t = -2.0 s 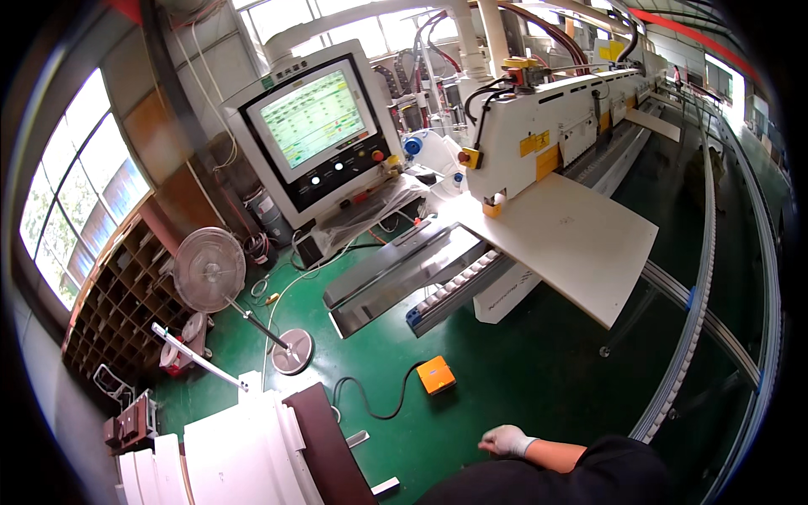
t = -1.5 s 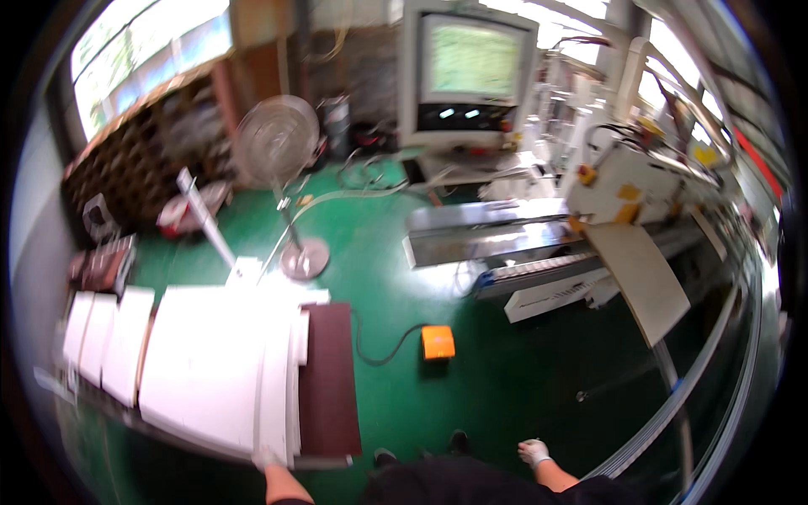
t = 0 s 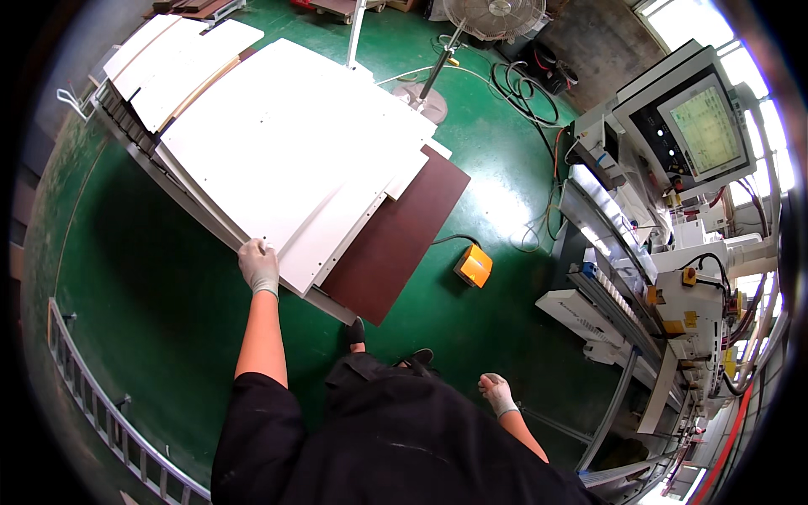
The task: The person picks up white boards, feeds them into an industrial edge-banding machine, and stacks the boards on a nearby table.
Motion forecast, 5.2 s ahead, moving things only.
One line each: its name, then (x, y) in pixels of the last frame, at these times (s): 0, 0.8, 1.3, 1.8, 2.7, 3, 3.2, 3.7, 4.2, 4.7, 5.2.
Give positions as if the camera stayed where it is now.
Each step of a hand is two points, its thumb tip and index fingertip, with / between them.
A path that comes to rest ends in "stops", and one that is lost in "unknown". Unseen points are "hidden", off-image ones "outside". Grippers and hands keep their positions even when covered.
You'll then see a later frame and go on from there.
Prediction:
white board with drilled holes: (259, 145) (274, 163) (277, 224) (285, 278) (555, 288) (607, 330) (616, 338) (641, 351) (653, 358) (652, 359) (665, 373)
left hand: (269, 248)/(260, 241) (292, 274)/(283, 277) (257, 325)/(266, 324) (242, 373)/(257, 369) (318, 269)/(327, 267) (409, 266)/(406, 274) (438, 276)/(437, 281) (509, 308)/(514, 320) (539, 326)/(525, 331) (394, 306)/(382, 291) (416, 337)/(408, 331)
right hand: (481, 377)/(478, 377) (470, 368)/(468, 370) (447, 324)/(448, 322) (394, 263)/(407, 246) (531, 350)/(519, 362) (551, 381)/(536, 395) (554, 380)/(541, 388) (544, 385)/(539, 377) (553, 385)/(544, 373) (579, 400)/(573, 387) (579, 367)/(573, 365)

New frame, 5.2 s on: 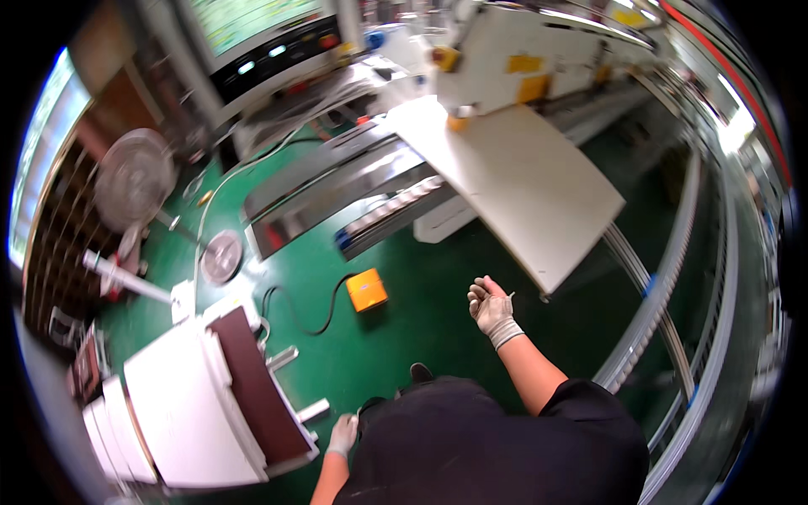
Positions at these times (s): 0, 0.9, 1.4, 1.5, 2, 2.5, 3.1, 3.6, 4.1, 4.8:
white board with drilled holes: (183, 410) (178, 425) (178, 440) (185, 445) (224, 478) (214, 462) (254, 392) (314, 365) (388, 322) (497, 276)
left hand: (354, 417)/(352, 415) (259, 467)/(267, 468) (285, 470)/(294, 469) (309, 480)/(317, 478) outside outside (228, 441)/(240, 436) (232, 422)/(241, 420) (252, 408)/(262, 405) (348, 364)/(366, 362)
right hand: (486, 277)/(479, 282) (457, 329)/(460, 328) (359, 425)/(363, 418) (351, 415)/(355, 408) (287, 375)/(294, 360) (308, 365)/(327, 365) (428, 366)/(434, 376) (460, 385)/(464, 388) (494, 366)/(480, 362) (519, 347)/(504, 344)

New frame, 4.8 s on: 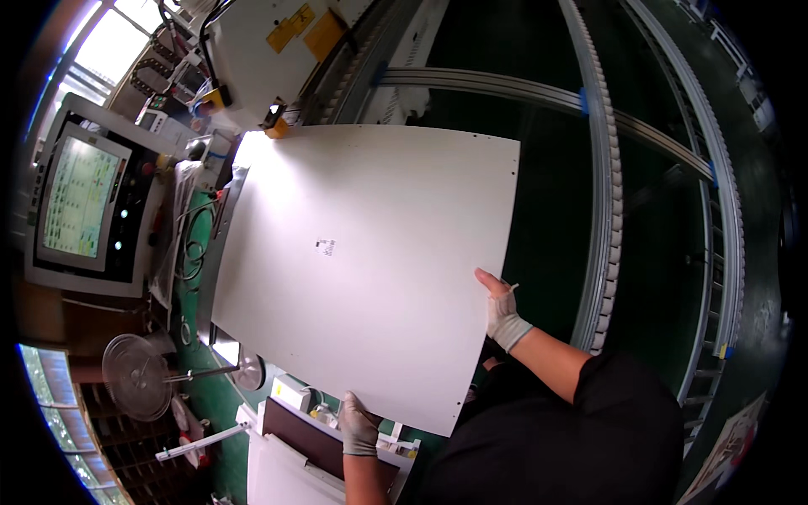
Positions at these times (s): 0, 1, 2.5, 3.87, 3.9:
white board with drilled holes: (353, 259) (413, 126) (227, 52) stops
white board with label: (280, 480) hidden (311, 501) (306, 504) (303, 503)
left hand: (349, 391)/(365, 378) (413, 389)/(405, 386) outside/(395, 502) outside outside
right hand: (480, 270)/(468, 275) (481, 223)/(473, 226) (438, 373)/(438, 363) (274, 451)/(267, 447) (276, 453)/(271, 449)

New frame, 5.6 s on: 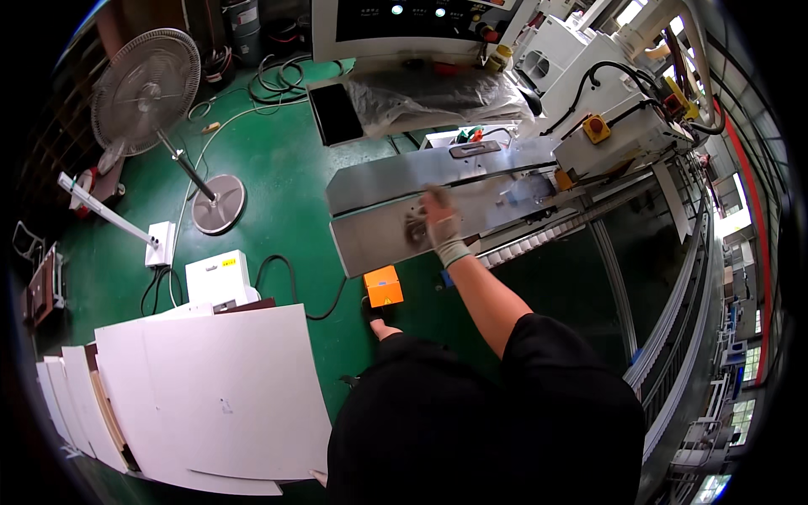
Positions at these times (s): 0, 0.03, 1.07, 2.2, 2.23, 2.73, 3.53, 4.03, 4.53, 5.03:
white board with label: (237, 398) (236, 397) (223, 391) (199, 409) (199, 409) (203, 404) (194, 417) (184, 421) (192, 404) (185, 387)
orange air blow gun with long nozzle: hidden hidden (420, 175) (295, 294) (297, 287) (305, 324) (171, 339) (226, 251) (319, 212) (462, 161)
small grey-green rag: (433, 199) (452, 185) hidden hidden hidden hidden hidden hidden hidden hidden
left hand: (306, 464)/(316, 458) (307, 462)/(317, 457) (284, 453)/(279, 473) (196, 327)/(210, 316) (205, 335)/(216, 328) (230, 442)/(216, 457) (219, 450)/(209, 464) (286, 480)/(297, 470) (275, 464)/(282, 455) (372, 288)/(363, 283)
right hand: (423, 199)/(421, 194) (437, 189)/(440, 183) (411, 169)/(405, 166) (295, 300)/(297, 302) (296, 295)/(299, 299) (295, 319)/(306, 315) (175, 353)/(190, 351) (237, 268)/(239, 264) (331, 210)/(318, 205) (469, 156)/(460, 154)

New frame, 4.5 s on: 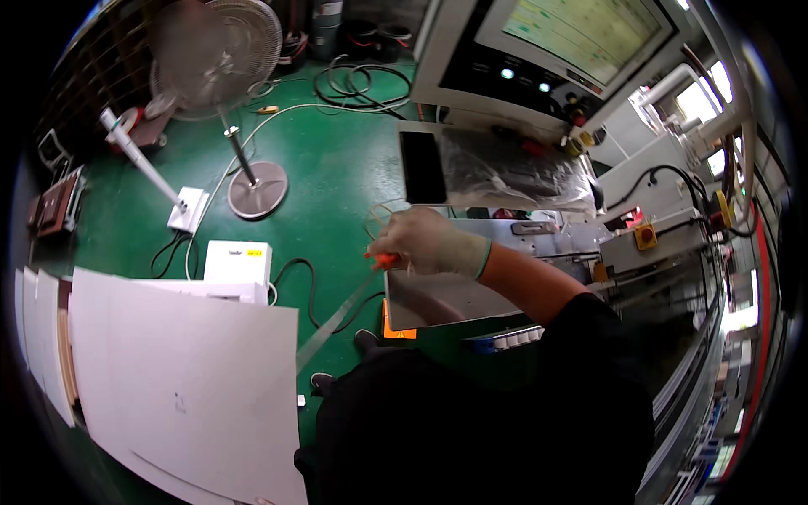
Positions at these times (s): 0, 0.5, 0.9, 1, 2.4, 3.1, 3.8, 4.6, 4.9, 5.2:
white board with label: (196, 398) (195, 382) (195, 382) (195, 382) (256, 497) (430, 476) (536, 424) (624, 418) (635, 420) (648, 420)
orange air blow gun with long nozzle: (384, 260) (522, 235) (547, 236) hidden hidden hidden hidden hidden hidden hidden
left hand: (260, 467)/(267, 459) (397, 325)/(389, 317) (394, 329)/(384, 319) (356, 360)/(348, 355) outside (281, 477)/(286, 480) (362, 435)/(364, 422) (482, 414)/(477, 412) (501, 394)/(496, 394) (404, 432)/(395, 426)
right hand: (397, 261)/(385, 252) (530, 232)/(522, 228) (553, 228)/(552, 223) (554, 224)/(553, 221) (349, 452)/(362, 432) (486, 457)/(491, 459) (517, 443)/(503, 448) (550, 420)/(533, 405) (551, 417)/(534, 401) (561, 412)/(550, 408)

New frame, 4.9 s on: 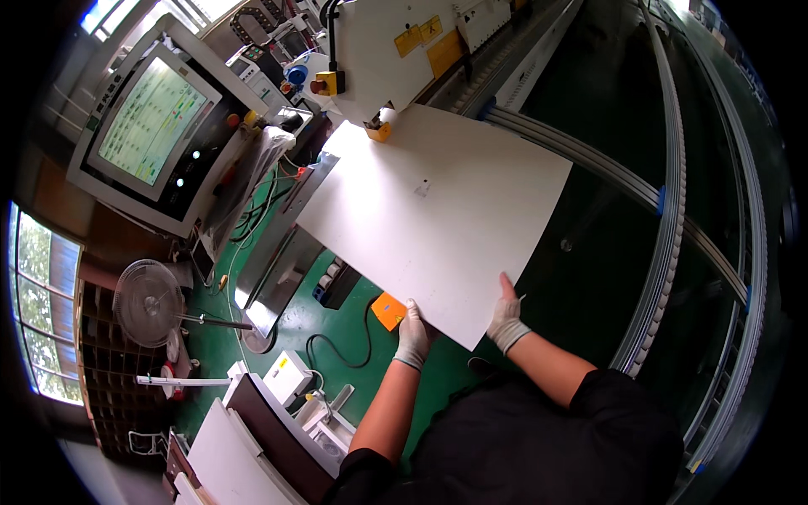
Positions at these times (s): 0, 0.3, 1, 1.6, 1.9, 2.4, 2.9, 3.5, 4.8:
white board with label: (432, 208) (431, 190) (276, 460) stops
large white board with label: (227, 461) (227, 461) (227, 461) (268, 474) (284, 488) (316, 491) (316, 445) (340, 403) (408, 298)
left hand: (408, 303)/(423, 303) (408, 391)/(405, 392) outside outside outside outside outside outside (392, 447)/(406, 448)
right hand: (503, 270)/(476, 272) (514, 252)/(504, 260) (425, 405)/(432, 407) (379, 448)/(382, 437) (326, 461)/(316, 458) (304, 429)/(315, 414) (370, 410)/(391, 408) (460, 389)/(471, 373) (518, 361)/(500, 362)

